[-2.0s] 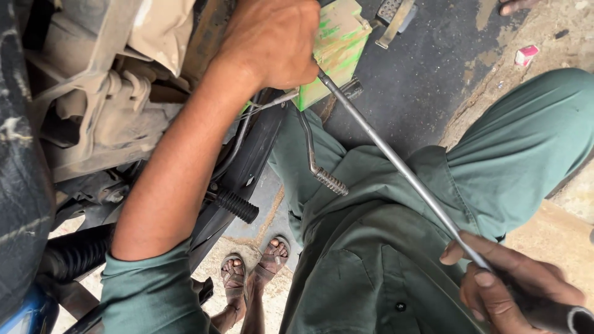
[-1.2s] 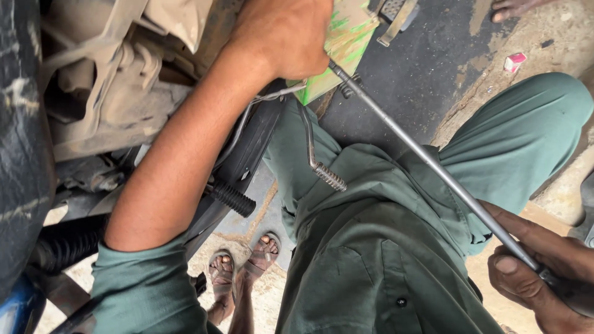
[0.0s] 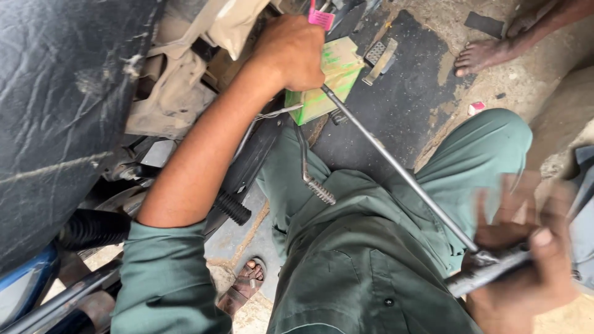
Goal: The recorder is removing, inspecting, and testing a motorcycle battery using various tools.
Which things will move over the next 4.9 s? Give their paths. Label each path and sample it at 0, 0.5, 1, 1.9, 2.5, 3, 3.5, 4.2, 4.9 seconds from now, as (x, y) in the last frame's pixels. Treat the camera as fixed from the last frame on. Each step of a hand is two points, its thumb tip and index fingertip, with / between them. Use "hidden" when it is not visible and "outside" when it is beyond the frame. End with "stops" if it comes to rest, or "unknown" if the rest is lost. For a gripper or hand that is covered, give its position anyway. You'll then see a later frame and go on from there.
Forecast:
green motorcycle battery: (329, 79) (327, 87) (333, 86) (328, 94) (331, 84) (333, 86) (330, 84) (338, 71) (335, 65)
T-handle socket wrench: (405, 173) (396, 175) (418, 169) (455, 172) (426, 157) (408, 172) (421, 169) (403, 172) (409, 182)
battery cable with green tag: (271, 114) (288, 113) (295, 111) hidden hidden (300, 105) (297, 107) (294, 108) (289, 106)
left hand: (308, 68)/(304, 59) (315, 74)/(314, 66) (317, 71)/(318, 63) (333, 42)/(324, 40) (319, 67)/(320, 59) (314, 64)/(312, 53) (310, 66)/(311, 56) (321, 70)/(314, 55) (316, 72)/(312, 61)
right hand: (535, 236)/(572, 188) (439, 257)/(450, 214) (450, 221)/(470, 184) (532, 268)/(514, 257) (509, 285)/(519, 214) (471, 273)/(455, 225) (452, 223)/(455, 221) (413, 195)/(411, 201) (417, 204)/(425, 210)

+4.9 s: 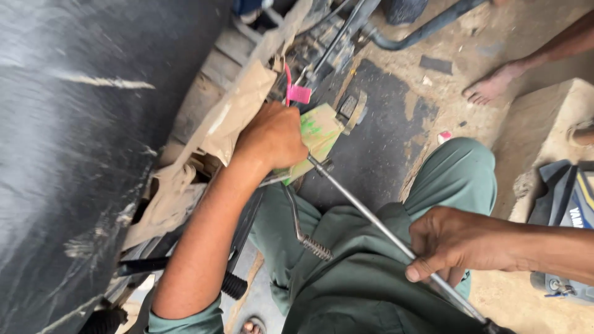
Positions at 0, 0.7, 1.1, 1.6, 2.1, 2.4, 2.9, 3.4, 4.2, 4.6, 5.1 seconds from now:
green motorcycle battery: (311, 137) (313, 136) (312, 137) (309, 136) (311, 133) (312, 134) (316, 137) (311, 138) (291, 155) (295, 164) (381, 175)
T-handle socket wrench: (399, 243) (399, 230) (381, 225) (377, 231) (379, 226) (409, 198) (373, 179) (337, 195) stops
small yellow-handled spanner: hidden hidden hidden hidden (286, 138) (280, 146) (281, 158) (280, 167) (289, 193) (289, 221) (290, 230)
battery cable with green tag: (271, 180) (272, 179) (269, 180) hidden hidden hidden hidden hidden (238, 189) (246, 203) (250, 203)
small terminal bolt: hidden hidden (300, 145) (300, 146) (303, 148) (303, 148) hidden hidden hidden (296, 198) (292, 203)
left hand: (293, 147)/(288, 135) (290, 147)/(284, 135) (287, 153)/(278, 143) (282, 157)/(283, 144) (281, 148)/(284, 134) (295, 154)/(284, 136) (296, 163)/(283, 149) (292, 165)/(281, 157) (295, 178)/(284, 184) (296, 204)/(282, 213) (295, 210)/(278, 225)
right hand: (411, 271)/(419, 270) (411, 268)/(434, 250) (402, 257)/(402, 260) (391, 255)/(391, 263) (393, 253)/(397, 255) (419, 220)/(423, 226) (371, 187)/(377, 191) (335, 168)/(343, 152) (304, 178)/(293, 128) (312, 181)/(309, 137) (381, 190)/(396, 153)

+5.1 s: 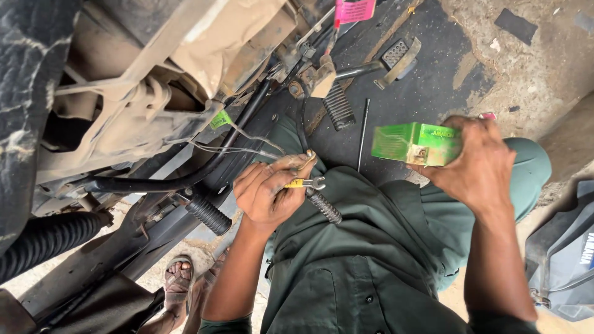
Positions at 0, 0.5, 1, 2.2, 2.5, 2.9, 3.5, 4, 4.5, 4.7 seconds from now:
green motorcycle battery: (418, 145) (394, 134) (390, 140) (387, 140) (387, 140) (401, 144) stops
small yellow-handled spanner: (300, 184) (299, 189) (292, 196) (307, 210) (308, 211) (311, 218) (294, 217) (276, 195) (318, 252) (370, 261)
battery cable with green tag: (260, 141) (251, 151) (260, 147) (251, 159) (252, 159) (247, 161) (254, 154) (255, 149) stops
small terminal bolt: (310, 154) (302, 158) (299, 167) (306, 182) (306, 183) (306, 191) (316, 173) (318, 166) (355, 160) (365, 158)
left hand: (310, 162)/(288, 175) (296, 169)/(283, 181) (303, 171)/(281, 186) (300, 189)/(289, 210) (298, 194)/(289, 213) (298, 205)/(296, 217) (291, 197)/(281, 212) (283, 168)/(264, 179) (315, 219)/(266, 235) (386, 242)/(367, 233)
right hand: (410, 161)/(445, 123) (393, 149)/(410, 123) (393, 156)/(403, 131) (393, 143)/(392, 141) (393, 142)/(393, 141) (348, 177)/(342, 178) (322, 176)/(314, 174) (326, 167)/(319, 164) (473, 318)/(457, 308) (492, 272)/(476, 270)

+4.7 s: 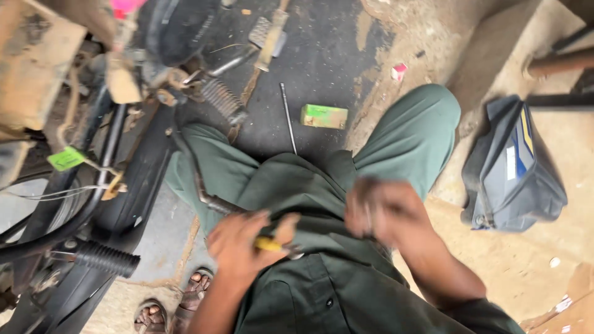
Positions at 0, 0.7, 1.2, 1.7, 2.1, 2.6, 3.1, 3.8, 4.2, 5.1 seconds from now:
small yellow-handled spanner: (273, 245) (283, 123) (292, 120) (293, 122) (295, 120) (298, 123) (296, 122) (305, 124) (302, 123) (312, 129)
small terminal bolt: (277, 141) (313, 130) (313, 126) stops
left hand: (289, 221)/(260, 218) (289, 122)/(282, 128) (293, 122)/(291, 122) (294, 124)/(290, 122) (300, 126)/(295, 115) (303, 131)/(299, 119) (305, 131)/(298, 124) (311, 129)/(308, 112) (307, 129)/(306, 106) (309, 130)/(313, 112)
right hand: (377, 217)/(371, 220) (312, 133)/(316, 134) (313, 130)/(317, 129) (313, 126)/(317, 122) (314, 127)/(317, 121) (316, 129)/(318, 122) (334, 124)/(335, 118) (318, 121)/(317, 114) (316, 125)/(316, 120) (314, 137)/(319, 124)

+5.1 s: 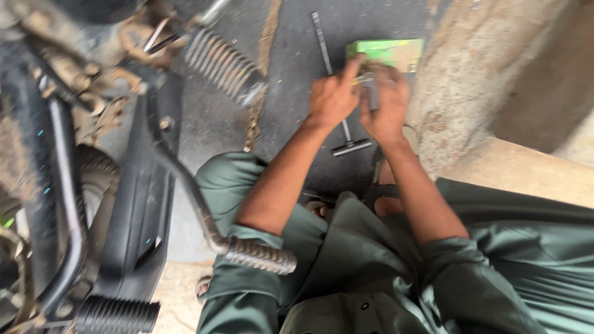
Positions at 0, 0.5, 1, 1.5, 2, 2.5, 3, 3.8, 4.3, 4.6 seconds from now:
small yellow-handled spanner: (360, 80) (363, 79) (355, 77) (349, 72) (348, 70) (350, 71) (351, 78) (360, 74) stops
green-handled screwdriver: hidden hidden (327, 151) (375, 103) (378, 103) (372, 103) (376, 103) (379, 104) stops
left hand: (355, 81)/(360, 53) (353, 76)/(362, 56) (354, 81)/(362, 55) (354, 77)/(363, 44) (354, 75)/(361, 44) (348, 74)/(365, 48) (342, 75)/(368, 52) (352, 72)/(376, 53) stops
right hand: (365, 93)/(372, 73) (296, 202)/(295, 192) (322, 153)/(326, 157) (354, 112)/(360, 97) (355, 112)/(363, 98) (354, 111)/(351, 105) (359, 110)/(354, 112) (349, 111)/(354, 110) stops

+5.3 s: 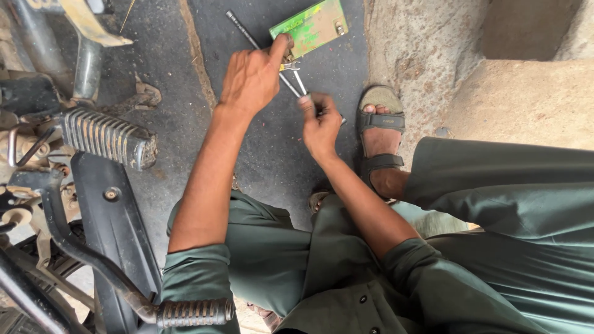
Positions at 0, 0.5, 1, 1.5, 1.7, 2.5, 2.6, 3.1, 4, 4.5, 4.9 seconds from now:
green motorcycle battery: (310, 28) (307, 26) (307, 27) (304, 28) (306, 29) (304, 27) (303, 27) (304, 26) (302, 27) (301, 20) (303, 22)
T-handle socket wrench: (282, 76) (282, 76) (282, 76) (282, 76) (282, 76) (282, 76) (282, 76) (282, 76) (281, 80) (315, 127) (341, 138)
small yellow-handled spanner: (287, 67) (288, 69) (291, 77) (288, 77) (286, 78) (277, 75) (274, 74) (270, 72) (272, 73) (272, 64) (269, 61)
green-handled screwdriver: (305, 95) (304, 91) (298, 89) (295, 89) (294, 93) (297, 88) (295, 88) (298, 88) (179, 196) stops
left hand: (270, 62)/(282, 37) (283, 69)/(279, 53) (283, 69)/(279, 70) (282, 71)/(278, 72) (283, 68)/(277, 63) (279, 67)/(270, 68) (279, 67)/(270, 68) (278, 63)/(266, 68) (281, 66)/(267, 67) (279, 58)/(266, 56) (280, 56)/(263, 49)
right hand: (303, 96)/(305, 101) (310, 90)/(310, 97) (309, 91)/(307, 96) (306, 91)/(308, 95) (307, 90)/(304, 98) (302, 93)/(308, 90) (304, 92)/(306, 90) (304, 89)/(310, 94) (296, 116)/(304, 104) (354, 166)/(340, 164) (367, 212)/(368, 193)

